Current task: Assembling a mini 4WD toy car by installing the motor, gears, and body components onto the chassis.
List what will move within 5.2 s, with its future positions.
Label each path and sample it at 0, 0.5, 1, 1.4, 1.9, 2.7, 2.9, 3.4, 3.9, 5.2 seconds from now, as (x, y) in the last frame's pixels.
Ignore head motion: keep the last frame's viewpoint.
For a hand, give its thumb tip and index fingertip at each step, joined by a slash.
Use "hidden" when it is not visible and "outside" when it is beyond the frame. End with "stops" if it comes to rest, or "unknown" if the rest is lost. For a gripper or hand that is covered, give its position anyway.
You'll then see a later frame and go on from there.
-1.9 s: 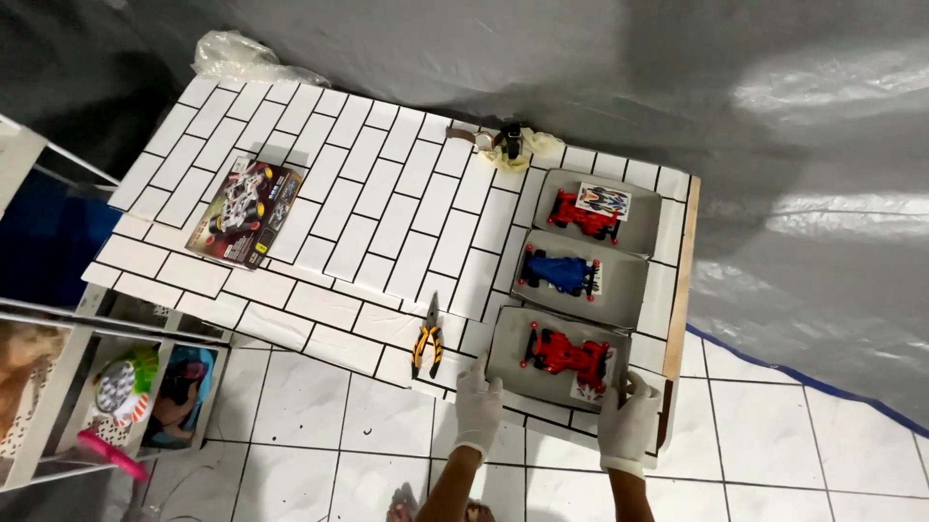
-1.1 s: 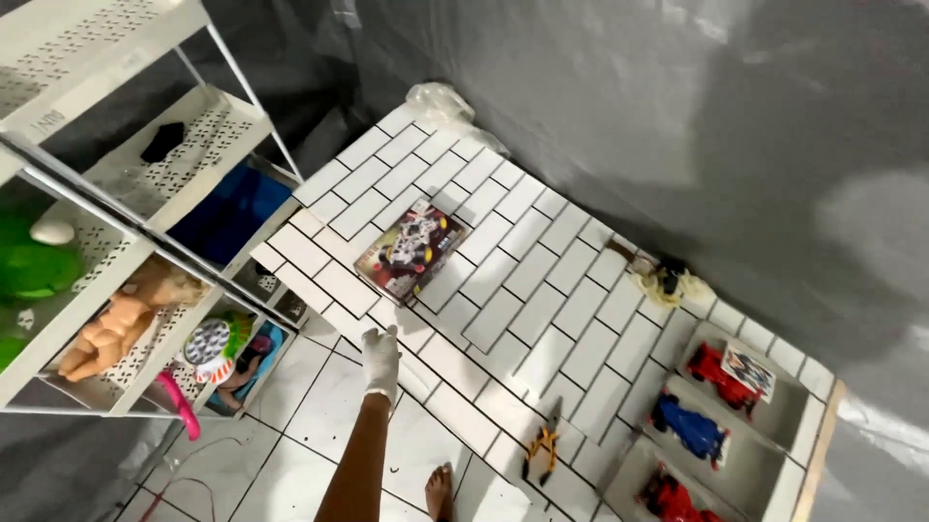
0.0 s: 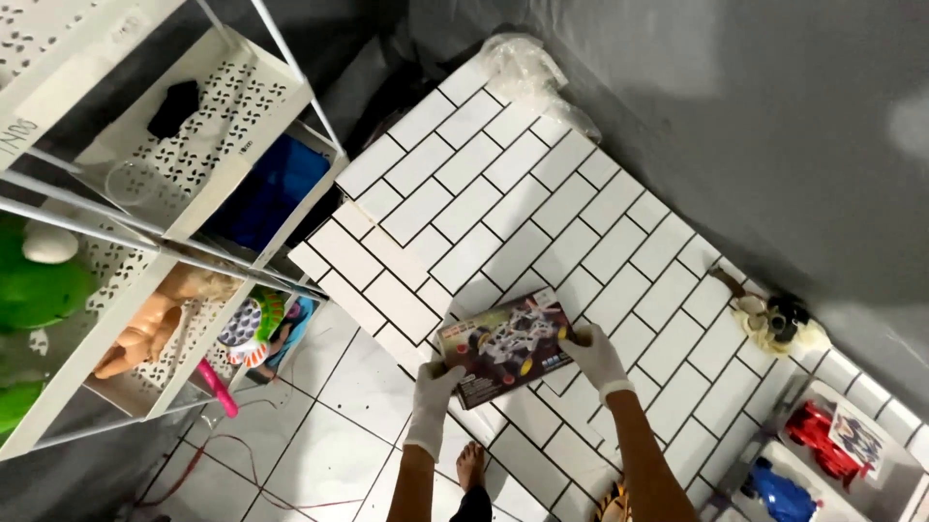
printed kit box lid with white car picture: (507, 345) (602, 417) (584, 434) (573, 433) (574, 433) (591, 456) (599, 466) (518, 425) (558, 495) hidden
gray box tray with yellow car: hidden hidden hidden hidden hidden hidden hidden (601, 458) (668, 520) (584, 498)
yellow-handled pliers: (613, 502) (613, 502) (642, 511) (712, 373) (716, 329) stops
left hand: (468, 369)/(448, 362) (544, 438)/(516, 406) (512, 461)/(480, 439) (523, 482)/(488, 462) (523, 485)/(495, 471) (542, 510)/(531, 460) (547, 507)/(533, 462) (495, 468)/(474, 458) (494, 510)/(485, 488) outside/(526, 501)
right hand: (553, 343)/(571, 334) (655, 437)/(659, 426) (646, 518)/(632, 498) (722, 389)/(701, 370) (679, 357)/(670, 354) (640, 469)/(644, 439) (666, 477)/(654, 436) (677, 454)/(667, 437) (739, 476)/(726, 453) (633, 459)/(633, 440)

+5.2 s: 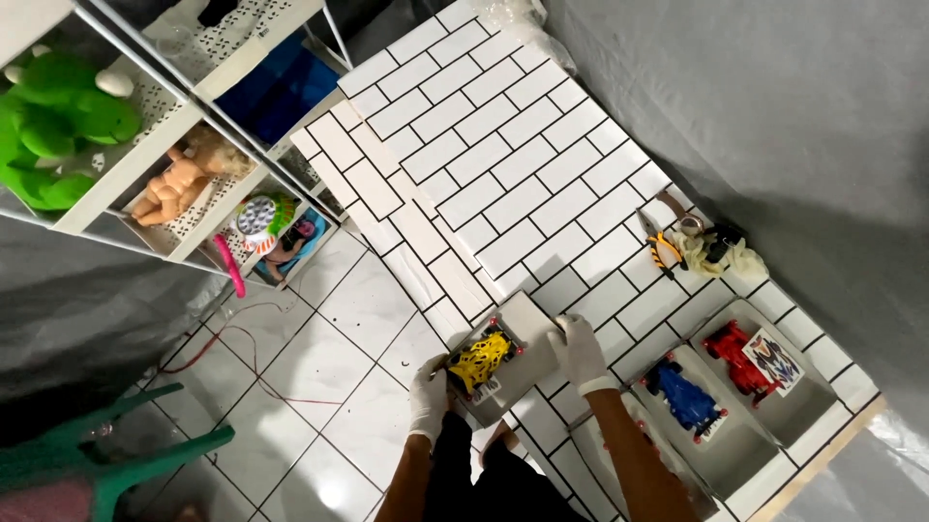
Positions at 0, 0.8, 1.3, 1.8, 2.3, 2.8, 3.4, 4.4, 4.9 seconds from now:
gray box tray with yellow car: (501, 358) (502, 341) (520, 335) (512, 333) (514, 340) (540, 395) (608, 487) (619, 498) (626, 511)
gray box tray with red car: (624, 457) (624, 457) (638, 468) (626, 463) (645, 447) (667, 433) (676, 435) (682, 439) (698, 455)
gray box tray with blue car: (703, 418) (703, 418) (703, 418) (706, 412) (722, 400) (742, 390) (748, 399) (757, 398) (772, 414)
gray box tray with red car and sticker sheet on top: (764, 370) (764, 370) (764, 370) (764, 368) (781, 358) (804, 349) (810, 357) (825, 357) (843, 378)
left hand: (448, 371)/(451, 354) (464, 397)/(463, 387) (500, 371)/(487, 370) (495, 360)/(488, 356) (495, 368)/(492, 361) (521, 429)/(517, 418) outside (593, 418)/(605, 388) (594, 420)/(605, 406)
right hand: (549, 331)/(557, 322) (628, 336)/(618, 327) (721, 475)/(723, 468) (664, 448)/(684, 454) (710, 442)/(698, 440) (705, 419)/(712, 425) (721, 474)/(724, 448) (757, 476)/(787, 434) (771, 492)/(803, 453)

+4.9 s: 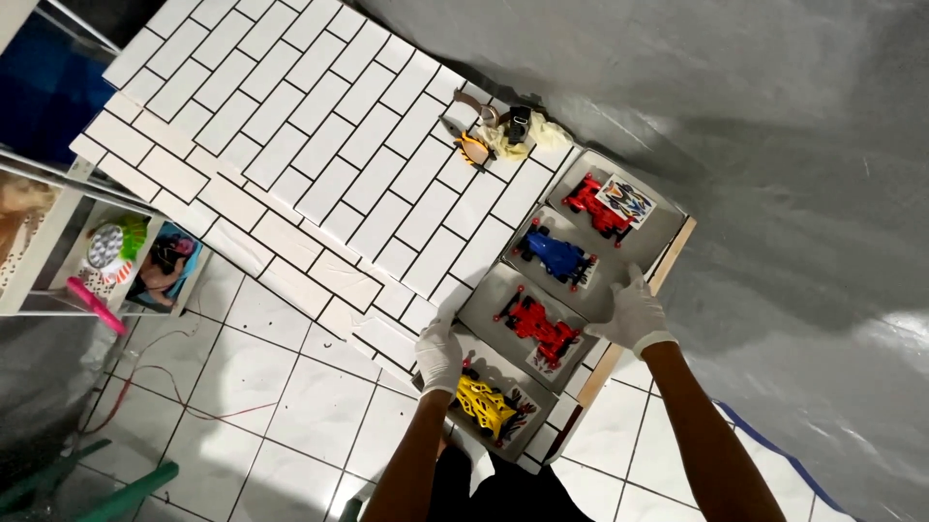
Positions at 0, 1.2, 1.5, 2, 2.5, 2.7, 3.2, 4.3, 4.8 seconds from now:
gray box tray with yellow car: (491, 397) (510, 419) stops
gray box tray with red car: (531, 325) (546, 339) stops
left hand: (448, 328)/(457, 313) (467, 345)/(465, 341) (449, 362)/(431, 337) outside outside outside outside unknown
right hand: (589, 333)/(615, 290) (604, 347)/(629, 300) (605, 347)/(640, 298) (393, 393)/(393, 373) outside outside outside unknown

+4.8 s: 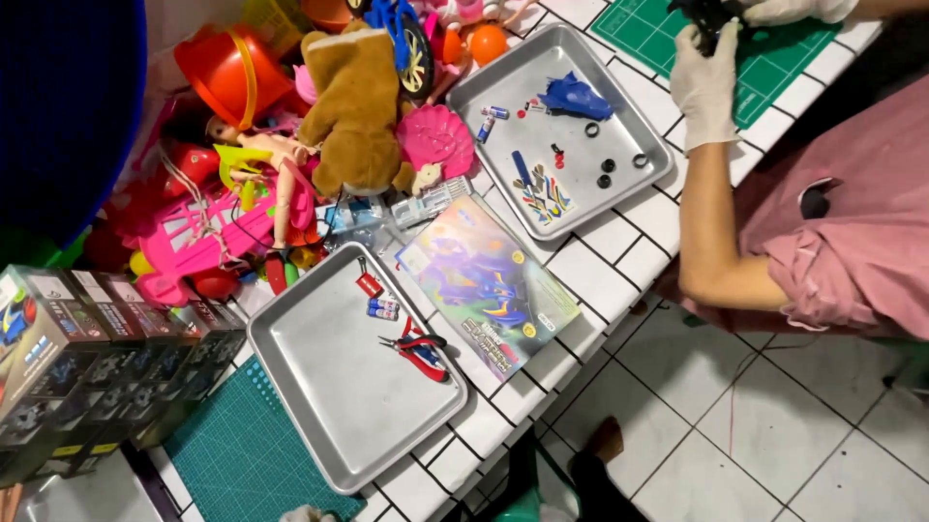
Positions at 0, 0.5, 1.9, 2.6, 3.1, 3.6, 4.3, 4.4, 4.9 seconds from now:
small red packet: (370, 286) (370, 286) hidden hidden outside outside outside outside outside

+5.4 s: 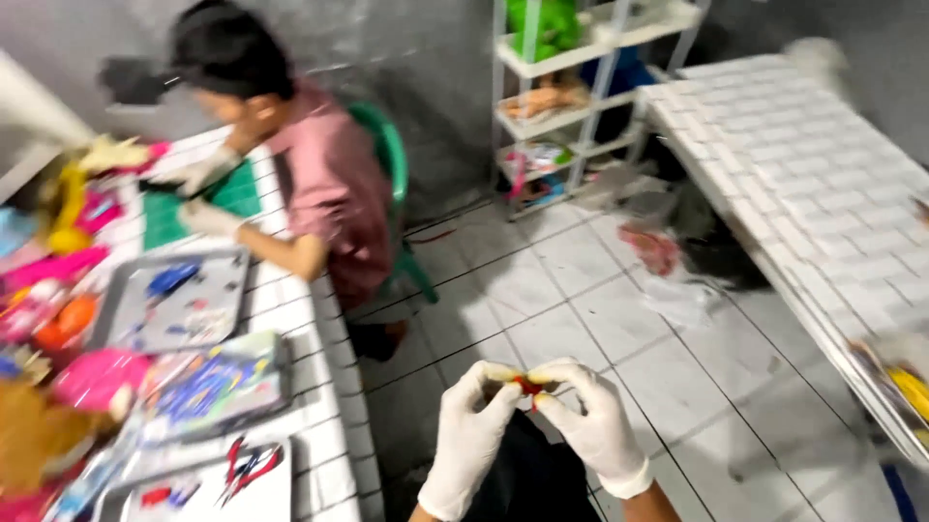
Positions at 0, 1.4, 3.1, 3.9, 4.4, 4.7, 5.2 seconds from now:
small red packet: (528, 387) (162, 499) hidden outside stops
left hand: (519, 386)/(518, 387) (174, 488)/(168, 510) unknown
right hand: (536, 396)/(530, 380) (356, 397)/(353, 402) (378, 348)/(380, 355) unknown

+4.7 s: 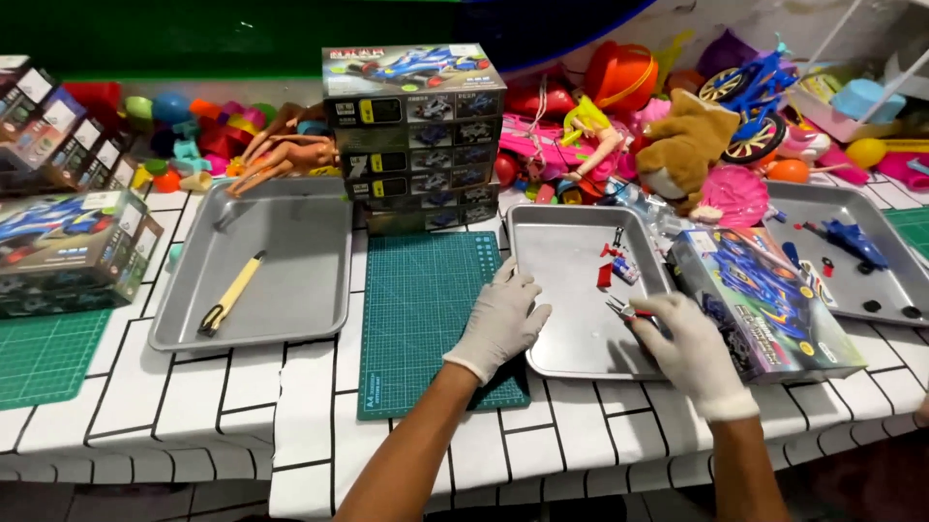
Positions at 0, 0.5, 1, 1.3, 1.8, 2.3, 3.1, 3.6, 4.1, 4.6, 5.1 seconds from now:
small red packet: (605, 274) (605, 274) (605, 274) (605, 274) (605, 274) (605, 274) (605, 274) (580, 239) (594, 232) (606, 232) (606, 232)
red-handled pliers: (633, 313) (633, 313) (633, 313) (633, 313) (633, 313) (633, 313) (633, 313) (633, 313) (633, 313) (642, 328) (637, 344)
gray kit box with blue car picture: (412, 81) (412, 81) (412, 81) (412, 81) (412, 81) (412, 81) (400, 86) (450, 182) (528, 308) (547, 307) (570, 284)
left hand: (553, 311)/(541, 294) (547, 315)/(538, 300) (553, 317)/(541, 306) (551, 314)/(540, 301) (542, 311)/(536, 299) (349, 146)/(325, 153) (336, 89)/(319, 107) (335, 130)/(336, 120) (487, 212)/(499, 210) (526, 214)/(528, 215) (541, 225)/(525, 196)
right hand: (634, 331)/(631, 307) (616, 260)/(611, 246) (622, 273)/(622, 251) (734, 298)/(772, 270) (806, 323)/(852, 317) (771, 313)/(792, 288) (563, 325)/(558, 309) (586, 276)/(586, 264) (579, 264)/(584, 241) (638, 311)/(648, 303) (608, 277)/(608, 262)

